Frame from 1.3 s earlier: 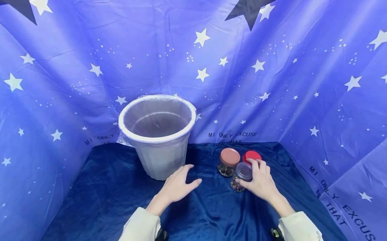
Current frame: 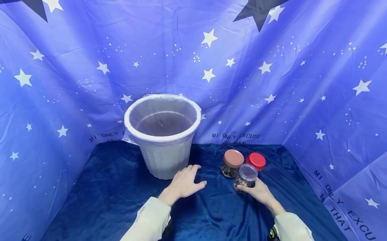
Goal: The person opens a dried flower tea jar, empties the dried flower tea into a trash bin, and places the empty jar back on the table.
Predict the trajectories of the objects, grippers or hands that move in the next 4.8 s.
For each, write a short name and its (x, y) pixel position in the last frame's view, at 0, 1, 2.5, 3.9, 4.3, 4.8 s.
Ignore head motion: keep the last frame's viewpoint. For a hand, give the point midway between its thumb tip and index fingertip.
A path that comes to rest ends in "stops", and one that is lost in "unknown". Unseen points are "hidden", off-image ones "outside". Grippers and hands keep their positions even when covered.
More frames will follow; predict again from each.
clear jar of dried flower tea: (245, 181) (241, 180) (218, 180) (216, 180) (215, 184) (215, 188)
clear round jar lid: (248, 172) (239, 171) (209, 176) (206, 176) (205, 181) (207, 186)
left hand: (208, 175) (205, 173) (215, 174) (215, 178) (214, 182) (213, 187)
right hand: (248, 182) (247, 183) (225, 182) (223, 183) (219, 187) (218, 192)

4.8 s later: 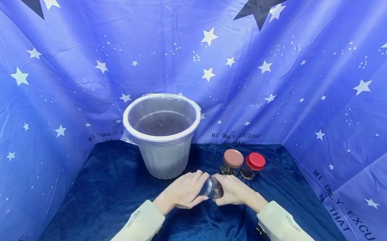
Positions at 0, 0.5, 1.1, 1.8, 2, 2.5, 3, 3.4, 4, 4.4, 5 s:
clear jar of dried flower tea: (215, 188) (213, 188) (210, 185) (210, 180) (212, 181) (215, 183) (212, 186) (212, 186) (212, 182) stops
clear round jar lid: (206, 186) (205, 186) (204, 182) (198, 177) (201, 179) (204, 182) (201, 185) (201, 186) (202, 180) stops
left hand: (213, 188) (214, 186) (211, 176) (209, 172) (211, 180) (213, 185) (211, 188) (211, 188) (211, 180) (208, 177) (206, 178)
right hand: (218, 192) (217, 192) (216, 190) (213, 183) (215, 183) (217, 186) (215, 189) (214, 189) (214, 186) (214, 184) (215, 183)

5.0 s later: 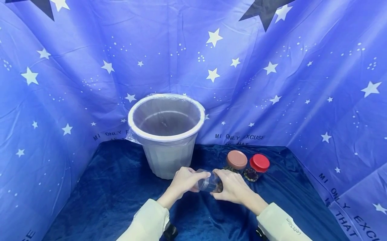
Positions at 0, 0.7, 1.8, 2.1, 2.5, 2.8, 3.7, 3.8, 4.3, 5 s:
left hand: (210, 179) (213, 172) (211, 186) (211, 185) (211, 183) (211, 181) (212, 171) (214, 174) (212, 185) (211, 181)

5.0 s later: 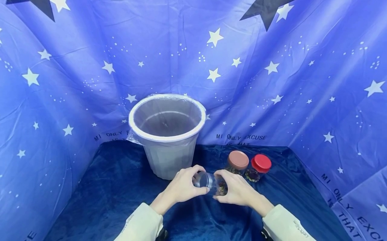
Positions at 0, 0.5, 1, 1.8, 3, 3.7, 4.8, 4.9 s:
clear jar of dried flower tea: (216, 185) (216, 185) (215, 184) (217, 184) (218, 186) (223, 182) (228, 179) (228, 178)
clear round jar lid: (205, 182) (205, 182) (203, 181) (204, 180) (204, 183) (203, 176) (198, 170) (196, 170)
left hand: (212, 182) (212, 180) (210, 176) (215, 174) (214, 185) (212, 177) (207, 169) (204, 170)
right hand: (219, 187) (219, 187) (218, 186) (218, 186) (220, 188) (227, 184) (233, 182) (233, 182)

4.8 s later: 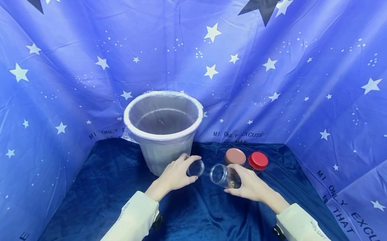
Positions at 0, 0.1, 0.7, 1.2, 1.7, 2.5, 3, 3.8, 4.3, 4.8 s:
clear round jar lid: (195, 168) (193, 169) (183, 177) (176, 181) (165, 187) (155, 189) stops
left hand: (204, 168) (201, 168) (191, 176) (183, 181) (172, 188) (162, 191) stops

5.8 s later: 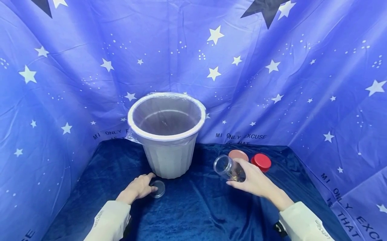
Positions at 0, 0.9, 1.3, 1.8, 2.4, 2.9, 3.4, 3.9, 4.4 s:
clear jar of dried flower tea: (229, 169) (226, 157) (225, 153) (226, 149) (227, 142) (226, 130) (222, 121) (218, 109) (214, 105)
left hand: (160, 184) (140, 158) (133, 148) (129, 129) (129, 112) (137, 119) stops
right hand: (234, 172) (231, 161) (229, 158) (230, 154) (232, 148) (232, 135) (229, 125) (225, 112) (221, 106)

